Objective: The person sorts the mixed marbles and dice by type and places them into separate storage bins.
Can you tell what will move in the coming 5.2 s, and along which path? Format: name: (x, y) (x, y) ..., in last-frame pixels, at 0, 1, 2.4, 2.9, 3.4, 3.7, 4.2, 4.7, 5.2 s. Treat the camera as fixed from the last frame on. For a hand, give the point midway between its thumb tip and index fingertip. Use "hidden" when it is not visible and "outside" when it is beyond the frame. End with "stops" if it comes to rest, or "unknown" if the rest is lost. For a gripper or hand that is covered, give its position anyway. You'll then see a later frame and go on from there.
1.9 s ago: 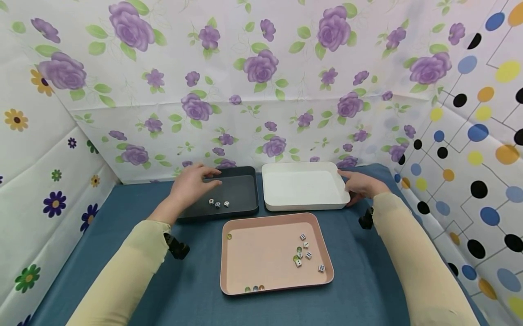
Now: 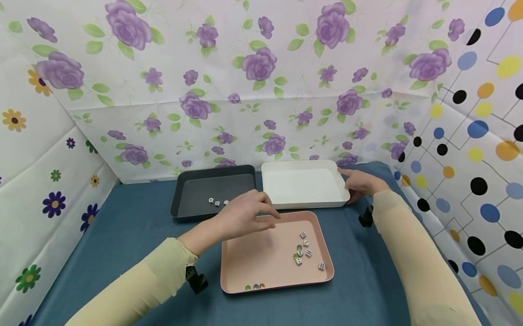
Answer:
blue glass marble: (256, 286) (256, 286) (257, 286) (259, 275) (260, 256) (260, 243) (263, 221) (265, 200) (266, 182)
left hand: (273, 222) (259, 270) (254, 279) (255, 267) (254, 252) (255, 240) (258, 219) (261, 200) (263, 184)

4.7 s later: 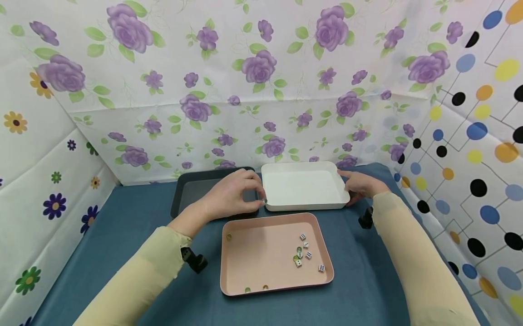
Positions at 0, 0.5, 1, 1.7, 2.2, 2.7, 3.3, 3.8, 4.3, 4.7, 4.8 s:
blue glass marble: (265, 202) (266, 184) (269, 178) (270, 189) (269, 195) (326, 172) stops
left hand: (260, 201) (263, 185) (266, 179) (269, 189) (267, 196) (264, 191) (262, 184) (265, 186) (266, 194) (266, 202) (266, 205)

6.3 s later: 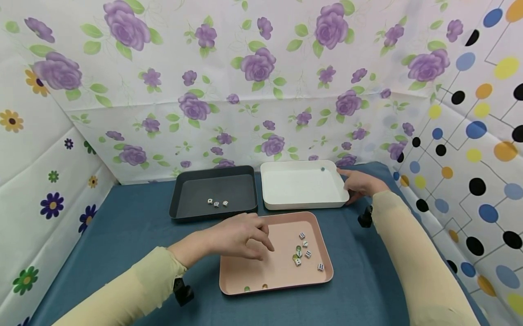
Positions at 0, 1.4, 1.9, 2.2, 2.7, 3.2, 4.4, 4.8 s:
amber glass marble: (265, 286) (265, 286) (266, 286) (267, 279) (270, 247) (271, 220) (271, 176) (268, 172)
left hand: (265, 253) (264, 282) (264, 283) (264, 277) (267, 244) (269, 219) (267, 177) (266, 175)

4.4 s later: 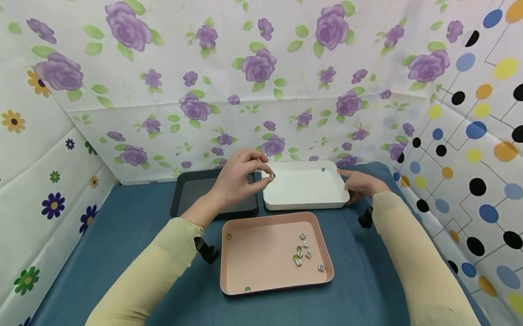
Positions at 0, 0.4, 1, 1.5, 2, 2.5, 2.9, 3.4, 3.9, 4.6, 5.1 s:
amber glass marble: (272, 176) (269, 172) (267, 189) (268, 194) (339, 195) stops
left hand: (268, 178) (266, 175) (263, 190) (265, 196) (267, 195) (265, 189) (266, 190) (266, 195) (265, 202) (259, 210) (255, 219)

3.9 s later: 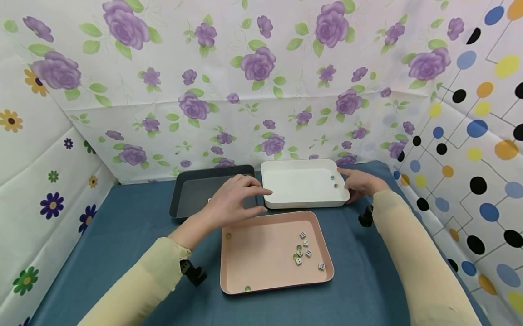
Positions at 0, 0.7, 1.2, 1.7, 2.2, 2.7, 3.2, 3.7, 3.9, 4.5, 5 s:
green glass marble: (248, 288) (248, 288) (248, 288) (248, 288) (248, 288) (248, 288) (248, 288) (248, 288) (247, 289) (253, 276) (257, 256)
left hand: (265, 201) (259, 209) (255, 218) (249, 241) (249, 258) (246, 271) (246, 282) (248, 285) (247, 285) (251, 273) (255, 254)

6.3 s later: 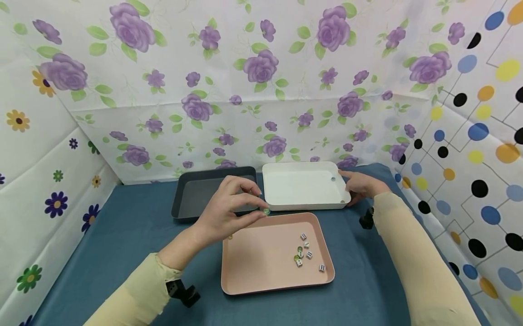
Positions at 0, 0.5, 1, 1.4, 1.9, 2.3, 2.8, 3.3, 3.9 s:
green glass marble: (266, 212) (270, 200) (273, 184) (275, 177) (276, 174) (273, 177) (271, 185) (272, 193) (274, 198)
left hand: (262, 210) (266, 200) (269, 185) (271, 178) (272, 175) (271, 178) (268, 187) (269, 194) (270, 196)

